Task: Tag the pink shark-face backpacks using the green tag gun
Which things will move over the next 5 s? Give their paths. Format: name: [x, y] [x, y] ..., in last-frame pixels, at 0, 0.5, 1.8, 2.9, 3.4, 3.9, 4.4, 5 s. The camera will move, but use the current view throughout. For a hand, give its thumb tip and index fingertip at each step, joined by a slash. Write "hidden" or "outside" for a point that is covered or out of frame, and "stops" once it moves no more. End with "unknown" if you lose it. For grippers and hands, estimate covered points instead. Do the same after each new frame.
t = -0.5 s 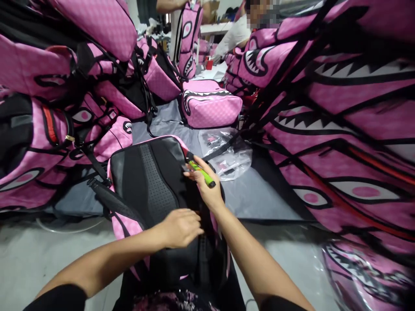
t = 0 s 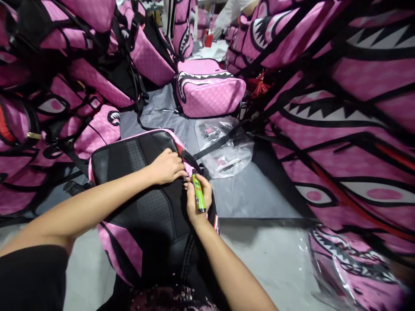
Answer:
pink shark backpack with black back panel: [152, 206] [149, 198] [144, 183] [195, 283] [178, 242] [180, 228] [176, 224] [168, 224]
green pen-shaped tag tool: [198, 194] [218, 179] [210, 168] [263, 253] [191, 226] [203, 234] [181, 209] [178, 194]
left hand: [187, 170]/[177, 167] [179, 178]/[173, 171] [175, 178]/[175, 179] [178, 233]/[164, 225] [158, 190]/[165, 167] [161, 194]/[168, 155] [160, 184]/[170, 160] [157, 181]/[162, 160]
right hand: [190, 183]/[196, 174] [203, 172]/[202, 176] [193, 167]/[192, 178] [217, 229]/[208, 212] [176, 207]/[166, 200] [176, 220]/[173, 213] [167, 209]/[166, 193] [166, 197]/[163, 194]

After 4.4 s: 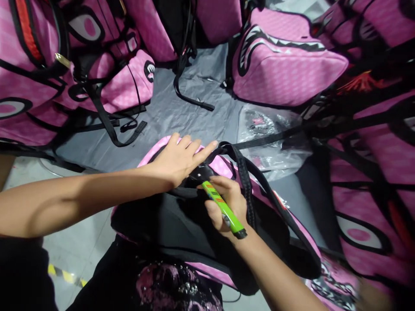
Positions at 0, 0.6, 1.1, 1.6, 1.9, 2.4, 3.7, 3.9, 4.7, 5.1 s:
pink shark backpack with black back panel: [201, 216] [192, 213] [191, 209] [187, 205] [185, 205] [185, 204] [202, 222] [202, 223] [198, 222] [198, 220]
green pen-shaped tag tool: [223, 207] [217, 188] [211, 188] [205, 191] [204, 189] [204, 189] [206, 189] [205, 191] [171, 185] [169, 181]
left hand: [191, 167]/[214, 143] [188, 163]/[201, 140] [188, 163]/[200, 141] [186, 161]/[198, 141] [188, 160]/[200, 142] [182, 165]/[200, 143] [166, 164]/[197, 142] [157, 166]/[187, 132] [156, 162]/[183, 135] [157, 160]/[183, 135]
right hand: [204, 201]/[205, 181] [199, 185]/[196, 181] [192, 185]/[192, 179] [192, 181]/[192, 183] [194, 179]/[194, 183] [191, 178]/[191, 180] [191, 186]/[192, 183] [188, 189]/[190, 182] [161, 185]/[156, 175] [161, 180]/[156, 171]

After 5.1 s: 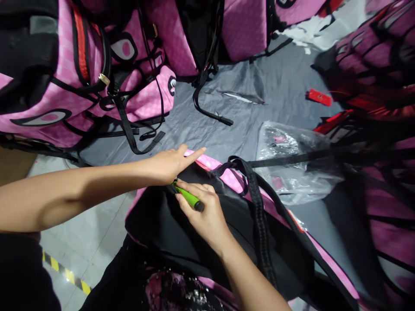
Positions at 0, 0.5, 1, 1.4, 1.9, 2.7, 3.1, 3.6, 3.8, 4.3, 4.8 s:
pink shark backpack with black back panel: [217, 242] [212, 238] [210, 237] [210, 235] [208, 232] [205, 230] [204, 224] [207, 223] [205, 225] [215, 242] [213, 241]
green pen-shaped tag tool: [189, 197] [193, 196] [193, 196] [190, 194] [194, 193] [194, 196] [312, 201] [306, 191] [303, 199] [324, 262] [262, 204]
black and pink tag card: hidden hidden hidden hidden hidden hidden hidden hidden [290, 195] [281, 221] [219, 183]
left hand: [176, 173]/[203, 151] [176, 173]/[203, 151] [177, 174]/[203, 151] [176, 175]/[202, 151] [174, 175]/[202, 151] [174, 173]/[199, 152] [174, 171]/[199, 150] [176, 170]/[198, 149] [176, 170]/[199, 149] [215, 171]/[219, 151] [207, 189]/[205, 182]
right hand: [181, 195]/[176, 185] [181, 194]/[177, 185] [181, 193]/[177, 184] [181, 193]/[177, 184] [181, 192]/[177, 183] [190, 196]/[186, 190] [300, 197]/[300, 195] [304, 190]/[299, 189] [302, 197]/[295, 198] [311, 227]/[294, 217] [236, 187]/[231, 193]

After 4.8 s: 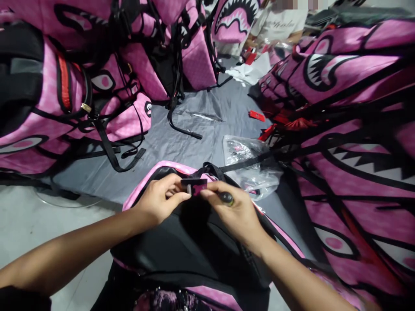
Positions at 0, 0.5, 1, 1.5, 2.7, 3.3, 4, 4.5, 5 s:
pink shark backpack with black back panel: [195, 238] [185, 233] [193, 213] [192, 248] [182, 228] [177, 227] [178, 233] [145, 181] [160, 174]
green pen-shaped tag tool: [225, 198] [174, 199] [154, 185] [186, 189] [172, 199] [164, 196] [242, 201] [350, 209] [262, 170]
left hand: [186, 193]/[183, 188] [152, 197]/[146, 181] unknown
right hand: [206, 188]/[204, 194] [183, 193]/[178, 196] [154, 180]/[152, 192] [188, 190]/[185, 189] [176, 195]/[173, 201] [167, 192]/[161, 194] [193, 196]/[191, 197] [333, 190]/[323, 186] [258, 180]/[262, 163]

